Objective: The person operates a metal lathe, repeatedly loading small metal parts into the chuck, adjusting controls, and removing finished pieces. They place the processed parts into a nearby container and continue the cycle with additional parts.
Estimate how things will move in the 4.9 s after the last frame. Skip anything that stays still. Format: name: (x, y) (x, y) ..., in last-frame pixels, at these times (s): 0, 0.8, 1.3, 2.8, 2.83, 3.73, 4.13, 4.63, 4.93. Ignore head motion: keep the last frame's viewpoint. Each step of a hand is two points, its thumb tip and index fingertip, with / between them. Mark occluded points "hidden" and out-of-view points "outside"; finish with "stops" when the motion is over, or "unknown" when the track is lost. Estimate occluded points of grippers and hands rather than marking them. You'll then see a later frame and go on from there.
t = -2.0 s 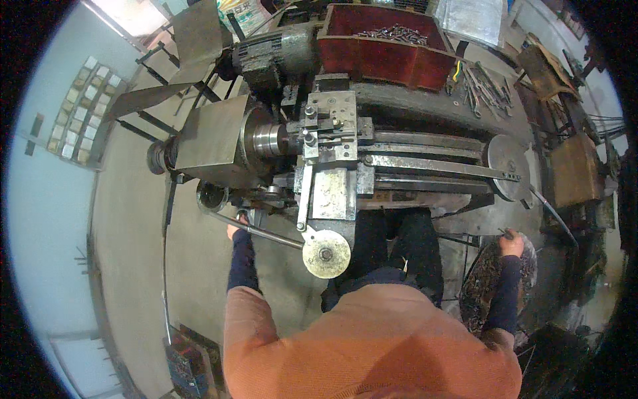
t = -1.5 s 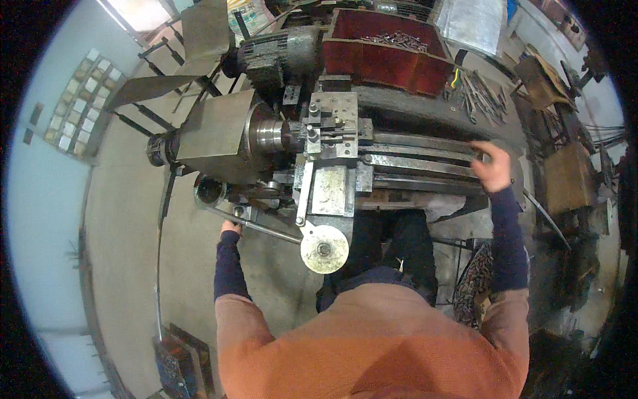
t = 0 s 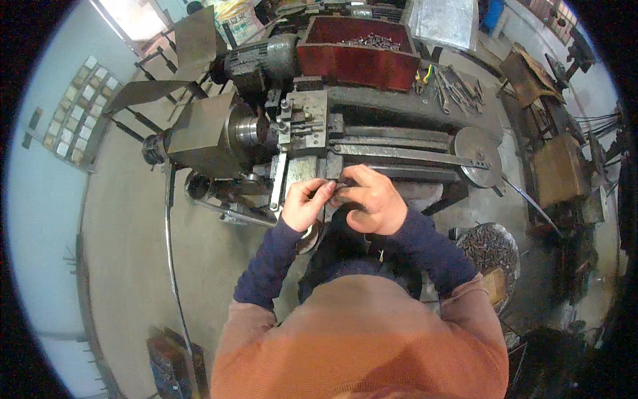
small hollow metal sleeve: (339, 185) (351, 190) (379, 52) hidden hidden hidden hidden hidden hidden
left hand: (332, 184)/(335, 191) (342, 190)/(355, 199) (268, 192)/(278, 192) (244, 189)/(242, 181) (244, 189)/(242, 181) (358, 206)/(363, 206) (355, 193)/(362, 205) stops
right hand: (353, 215)/(344, 196) (364, 216)/(352, 198) (379, 85)/(373, 62) (464, 304)/(470, 300) (464, 305)/(470, 301) (389, 233)/(371, 207) (379, 220)/(366, 201) (383, 224)/(367, 203) (383, 226)/(367, 203)

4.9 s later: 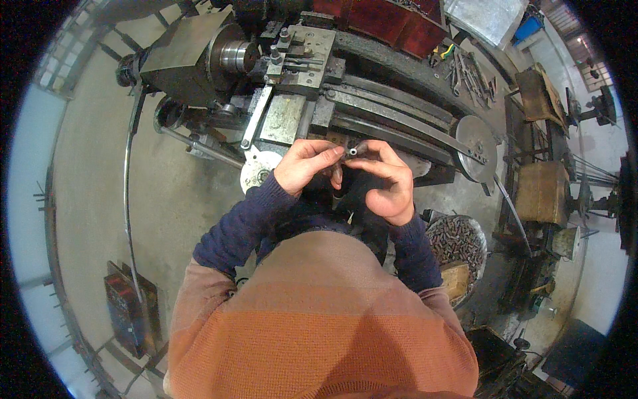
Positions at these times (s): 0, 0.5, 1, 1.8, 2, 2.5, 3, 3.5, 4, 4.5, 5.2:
long curved steel chuck lever: (128, 175) (128, 175) (128, 175) (128, 175) (128, 175) (128, 175) (128, 175) (123, 175) (125, 181) (99, 176) (103, 167)
small hollow metal sleeve: (353, 153) (352, 154) (340, 150) (341, 142) (335, 143) (292, 129) (274, 115) (269, 59) (274, 57) (279, 60) (265, 63)
left hand: (339, 150)/(345, 163) (348, 158)/(344, 163) (325, 145)/(339, 160) (321, 142)/(336, 159) (315, 139)/(326, 151) (273, 124)/(285, 135) (256, 118)/(263, 124) (126, 192)/(119, 188) (136, 199)/(130, 196) (102, 187)/(100, 185) (186, 146)/(183, 147)
right hand: (366, 192)/(355, 162) (360, 193)/(352, 163) (358, 193)/(346, 160) (346, 183)/(332, 151) (346, 177)/(329, 152) (304, 151)/(282, 136) (280, 132)/(266, 122) (272, 67)/(267, 60) (270, 66)/(270, 61) (272, 65)/(274, 59) (439, 131)/(438, 113)

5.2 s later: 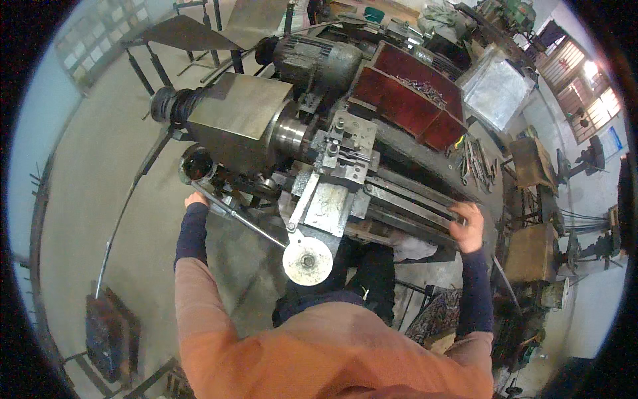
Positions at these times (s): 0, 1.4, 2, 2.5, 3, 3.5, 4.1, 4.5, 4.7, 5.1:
long curved steel chuck lever: (128, 199) (128, 199) (128, 199) (128, 199) (128, 199) (136, 203) (154, 232) (154, 232) (154, 232) (155, 204)
steel carriage lever with large grey disc: (501, 274) (478, 281) (501, 276) stops
small hollow metal sleeve: (309, 144) (309, 144) (309, 144) (309, 144) (309, 144) (301, 136) (296, 179) (324, 177) (318, 181) (312, 138)
left hand: (204, 199)/(201, 199) (206, 184)/(204, 185) (209, 180)/(210, 185) (218, 197)/(209, 201) (210, 207)/(203, 202) (128, 220)/(125, 227) (216, 197)/(225, 197) (325, 176)/(329, 181) (321, 182)/(317, 190) (164, 197)/(157, 194)
right hand: (453, 224)/(454, 209) (471, 302)/(477, 306) (499, 278)/(508, 276) (461, 289)/(467, 282) (454, 207)/(457, 188) (308, 148)/(310, 137) (323, 208)/(306, 193) (333, 215)/(327, 195) (328, 213)/(320, 199) (318, 151)/(316, 144)

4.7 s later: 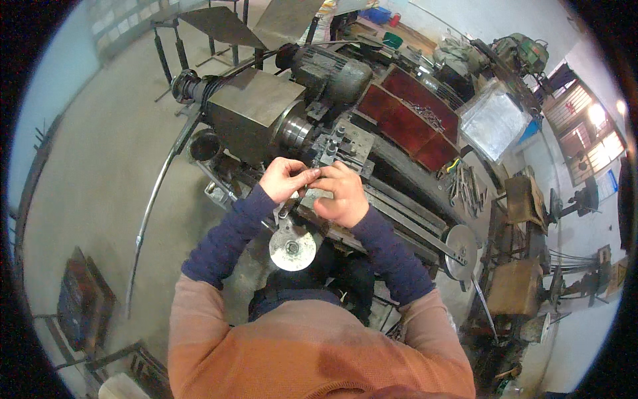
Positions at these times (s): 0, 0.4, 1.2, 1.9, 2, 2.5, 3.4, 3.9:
long curved steel chuck lever: (155, 190) (162, 166) (150, 181) (128, 174) stops
steel cross-slide lever with bright disc: (229, 194) (229, 194) (229, 194) (229, 194) (229, 194) (229, 194) (251, 212) (234, 228)
steel carriage lever with large grey disc: (481, 299) (481, 299) (481, 299) (481, 299) (481, 299) (478, 294) (462, 301) (468, 303)
small hollow metal sleeve: (314, 175) (315, 139) (319, 146) (315, 140) stops
left hand: (317, 174)/(312, 181) (170, 165)/(163, 162) (138, 212)/(134, 209) (190, 185)/(183, 179) (217, 194)/(212, 188) (197, 185)/(192, 177) (212, 170)/(208, 172) (171, 200)/(166, 202)
right hand: (318, 202)/(314, 188) (318, 151)/(317, 145) (323, 158)/(318, 148) (381, 177)/(378, 156) (424, 214)/(424, 196) (473, 294)/(479, 287) (457, 315)/(462, 320) (466, 313)/(469, 315)

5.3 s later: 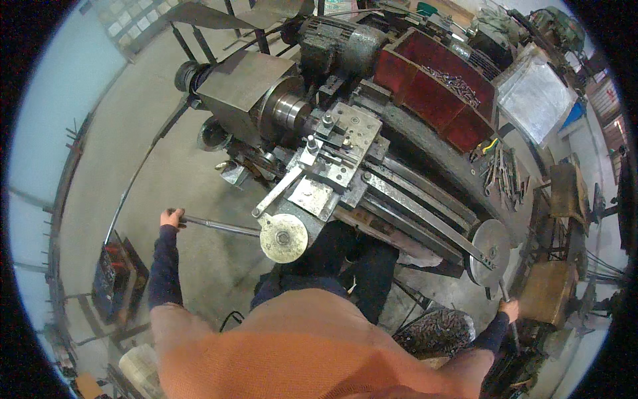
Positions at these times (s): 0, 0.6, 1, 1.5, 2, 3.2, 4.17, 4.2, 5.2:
long curved steel chuck lever: (135, 175) (135, 175) (135, 175) (145, 155) (163, 177) stops
small hollow metal sleeve: hidden hidden hidden hidden hidden hidden (409, 362) (408, 361) (430, 351)
left hand: (179, 210)/(178, 214) (230, 174)/(223, 170) (230, 177)/(227, 172) (147, 147)/(145, 141) (163, 206)/(156, 212) (222, 200)/(218, 199) (217, 185)/(217, 183) (216, 184)/(216, 183) (239, 182)/(243, 167)
right hand: (504, 301)/(510, 301) (467, 313)/(478, 309) (491, 301)/(498, 294) (335, 126)/(330, 109) (310, 124)/(316, 116) (453, 124)/(456, 99) (405, 366)/(410, 365) (400, 364)/(406, 362) (405, 371)/(421, 353)

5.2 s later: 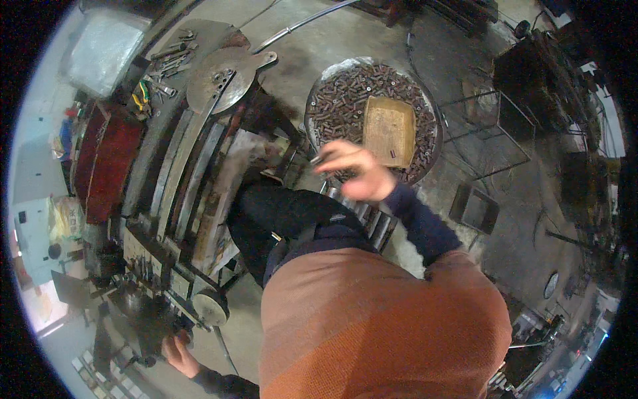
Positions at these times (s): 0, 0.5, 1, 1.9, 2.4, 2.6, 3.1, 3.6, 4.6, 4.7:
long curved steel chuck lever: (198, 383) (198, 383) (198, 383) (198, 383) (198, 383) (198, 383) (198, 383) (198, 383) (226, 387) (223, 391)
small hollow metal sleeve: (317, 161) (214, 256) (217, 233) (211, 270) (198, 264) (192, 269) (177, 294) (132, 283) (138, 277) (136, 271)
left hand: (175, 338)/(170, 332) (206, 261)/(208, 255) (214, 241)/(219, 238) (209, 274)/(221, 268) (198, 273)/(211, 268) (192, 279)/(203, 272) (178, 297)/(189, 292) (192, 373)/(183, 375) outside outside
right hand: (345, 196)/(321, 171) (255, 267)/(227, 259) (251, 248)/(225, 237) (244, 280)/(212, 278) (227, 275)/(201, 269) (221, 276)/(195, 272) (194, 289)/(181, 300) (133, 278)/(132, 278) (139, 280)/(138, 273) (138, 274)/(137, 267)

